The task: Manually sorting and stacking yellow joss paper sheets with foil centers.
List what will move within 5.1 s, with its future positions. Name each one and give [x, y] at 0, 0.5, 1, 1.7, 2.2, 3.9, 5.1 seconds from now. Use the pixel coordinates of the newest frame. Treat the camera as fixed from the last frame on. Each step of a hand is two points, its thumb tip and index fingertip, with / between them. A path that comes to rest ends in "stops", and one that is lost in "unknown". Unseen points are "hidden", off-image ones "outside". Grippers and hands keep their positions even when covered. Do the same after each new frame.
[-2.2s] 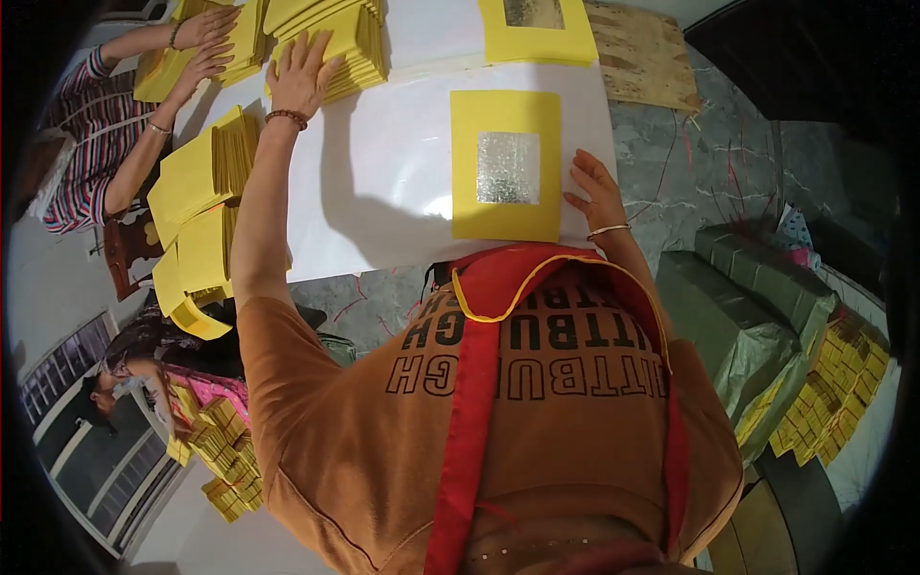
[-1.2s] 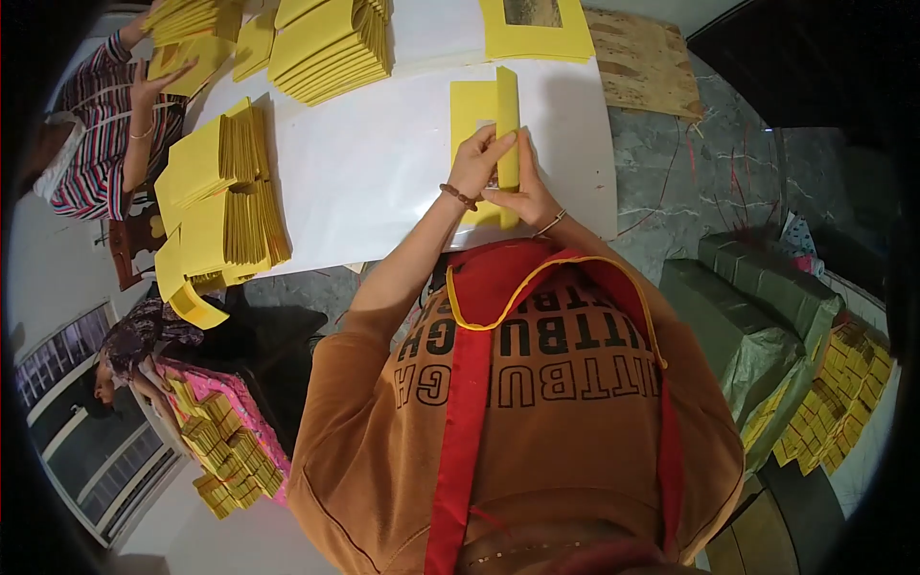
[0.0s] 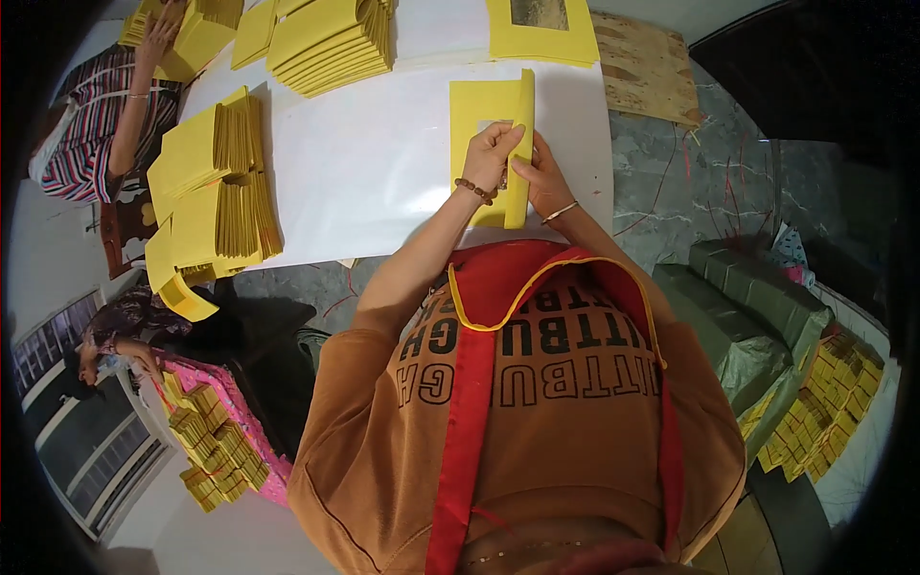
left hand: [518, 128]/[524, 131] [527, 138]/[525, 133] [523, 140]/[525, 133] [519, 141]/[519, 136] [515, 138]/[509, 106] [526, 142]/[523, 132] [529, 141]/[528, 127]
right hand: [511, 161]/[518, 130] [502, 183]/[513, 133] [504, 186]/[516, 137] [506, 185]/[514, 140] [504, 186]/[514, 132] stops

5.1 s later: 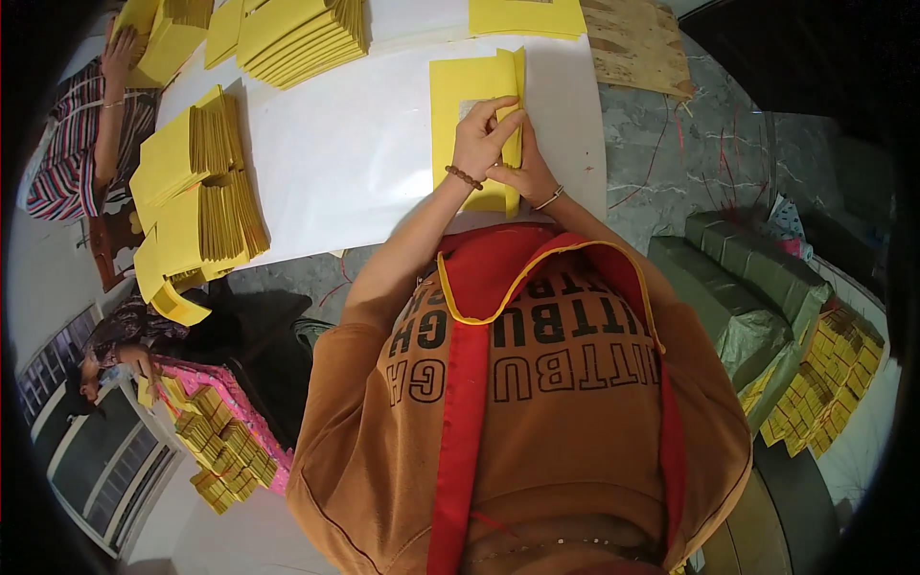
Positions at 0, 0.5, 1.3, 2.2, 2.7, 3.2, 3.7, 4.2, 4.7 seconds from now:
yellow joss paper stack with silver foil center: [476, 132] [475, 132] [475, 132] [429, 135] [421, 131] stops
yellow joss paper stack with foil square: [526, 11] [526, 11] [526, 11] [526, 11] outside outside [576, 10] [594, 119] [537, 124]
left hand: [514, 118]/[513, 105] [503, 116]/[505, 100] [515, 121]/[512, 110] [474, 119]/[481, 79] [511, 94]/[507, 53] outside [534, 38]/[533, 16] [533, 139]/[544, 110] [473, 138]/[481, 112]
right hand: [484, 172]/[510, 105] [490, 168]/[509, 106] [488, 168]/[510, 111] [493, 135]/[489, 113] [549, 8]/outside [546, 11]/outside [638, 59]/[619, 40] [630, 128]/[621, 119] [569, 123]/[561, 111]

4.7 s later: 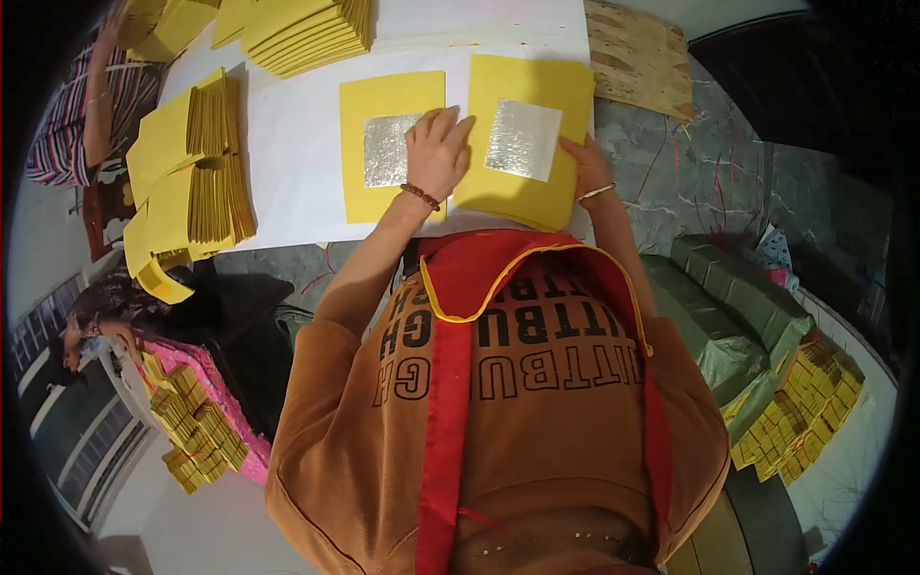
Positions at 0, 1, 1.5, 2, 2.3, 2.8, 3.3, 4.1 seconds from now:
yellow joss paper stack with foil square: [523, 139] [507, 140] [507, 141] [502, 140] stops
left hand: [464, 144]/[475, 119] [532, 131]/[521, 98] [547, 143]/[522, 98] [523, 128]/[517, 117] [504, 121]/[503, 126] [473, 119]/[465, 98] [536, 142]/[511, 113] [508, 134]/[505, 127]
right hand: [562, 137]/[555, 124] [559, 133]/[535, 121] [559, 128]/[541, 120] [554, 127]/[542, 125] [557, 128]/[543, 124] [558, 126]/[542, 120] [542, 129]/[534, 125] [537, 130]/[537, 121]

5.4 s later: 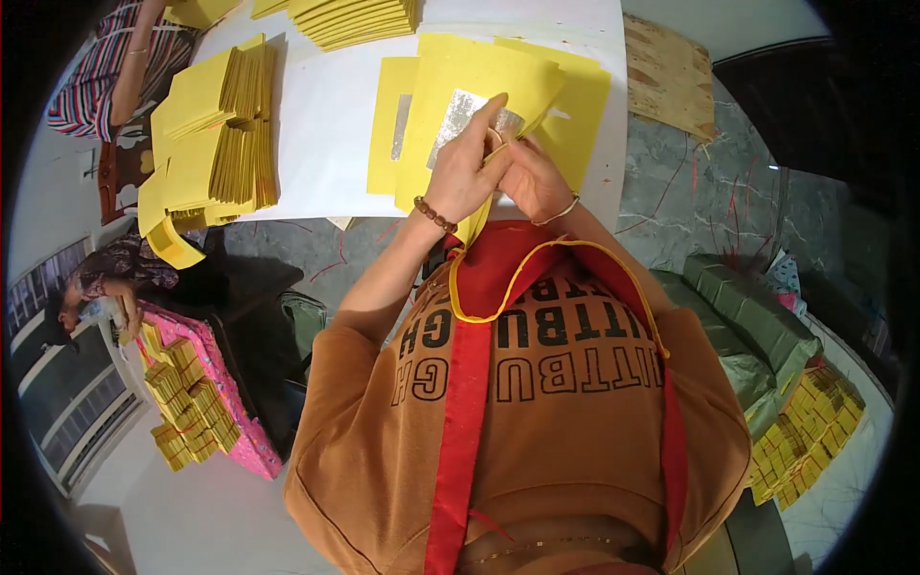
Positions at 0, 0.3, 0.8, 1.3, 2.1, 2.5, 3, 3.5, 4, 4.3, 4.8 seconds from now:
yellow joss paper stack with foil square: [477, 126] [511, 116] [585, 33] [557, 8] stops
bundle of yellow foil-centered sheets: [568, 122] [568, 122] [568, 122] [568, 122] [565, 126] [582, 132] [552, 129] [553, 130] [556, 124] [565, 120] [675, 143]
yellow joss sheets with thin foil strip: hidden hidden hidden hidden hidden hidden hidden hidden hidden [470, 118] [511, 119]
left hand: [510, 154]/[499, 99] [551, 147]/[545, 99] [534, 37]/outside [513, 6]/outside [492, 139]/[507, 108] [524, 133]/[530, 107] [571, 132]/[564, 114] [535, 117]/[545, 94] [503, 111]/[510, 97] [458, 98]/[466, 71] [546, 128]/[566, 99]
right hand: [508, 137]/[491, 109] [552, 120]/[536, 103] [641, 20]/[611, 14] [619, 118]/[615, 114] [594, 145]/[591, 130] [616, 138]/[606, 129] [583, 130]/[575, 116] [592, 133]/[569, 122] [590, 134]/[572, 124] [610, 131]/[600, 122] [713, 169]/[707, 141]

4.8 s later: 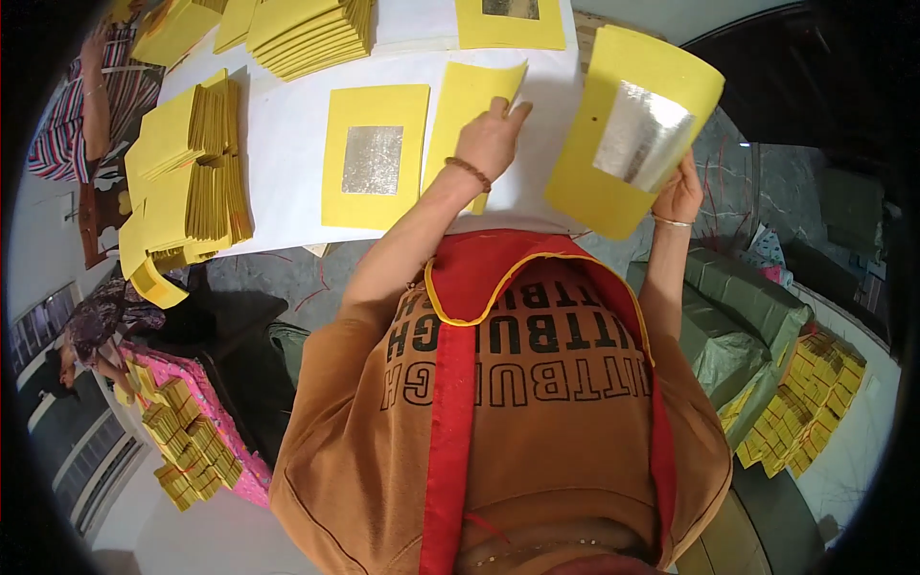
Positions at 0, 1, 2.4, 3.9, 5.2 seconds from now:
bundle of yellow foil-centered sheets: [637, 135] [563, 125] [553, 134] [543, 146] [530, 139]
left hand: [509, 134]/[527, 103] [588, 153]/[578, 125] [597, 170]/[565, 116] [520, 124]/[528, 123] [535, 146]/[538, 145]
right hand: [680, 157]/[671, 130] [606, 130]/[578, 104] [621, 145]/[579, 115] [604, 145]/[576, 130] [593, 140]/[562, 129]

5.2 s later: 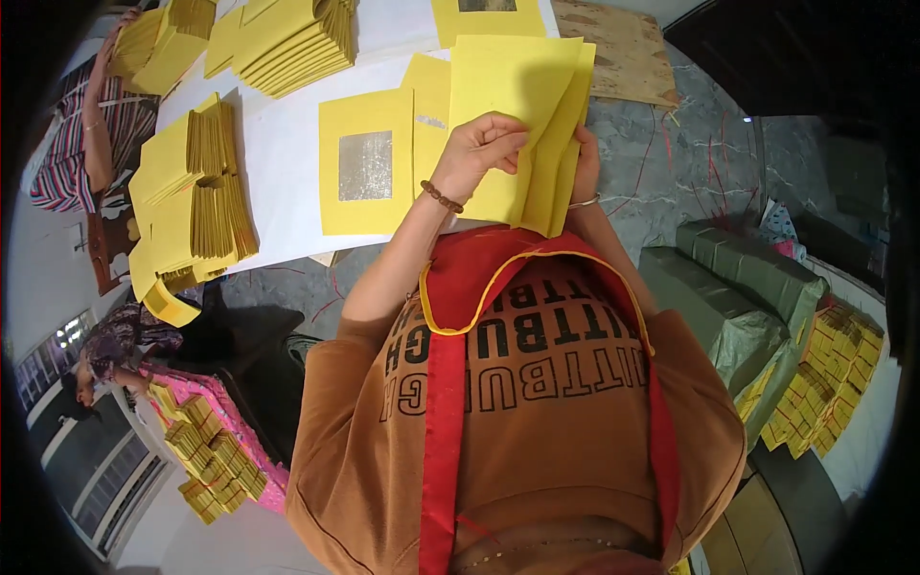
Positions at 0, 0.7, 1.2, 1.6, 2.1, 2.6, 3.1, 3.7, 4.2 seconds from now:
bundle of yellow foil-centered sheets: [519, 131] [521, 133] [515, 136] [515, 134] [520, 128] [524, 116] [574, 142] [556, 139] [554, 138]
left hand: [519, 136]/[524, 135] [483, 143]/[494, 141] [502, 151]/[508, 155] [504, 154]/[511, 157] [550, 162]/[531, 112] [497, 135]/[499, 90] [511, 151]/[506, 125] [594, 175]/[583, 131] [533, 129]/[541, 136]
right hand: [580, 124]/[546, 116] [577, 127]/[549, 118] [576, 126]/[546, 116] [580, 128]/[548, 117] [573, 120]/[535, 104] [604, 124]/[573, 110] [608, 153]/[599, 141] [617, 144]/[589, 126] [585, 149]/[573, 140]

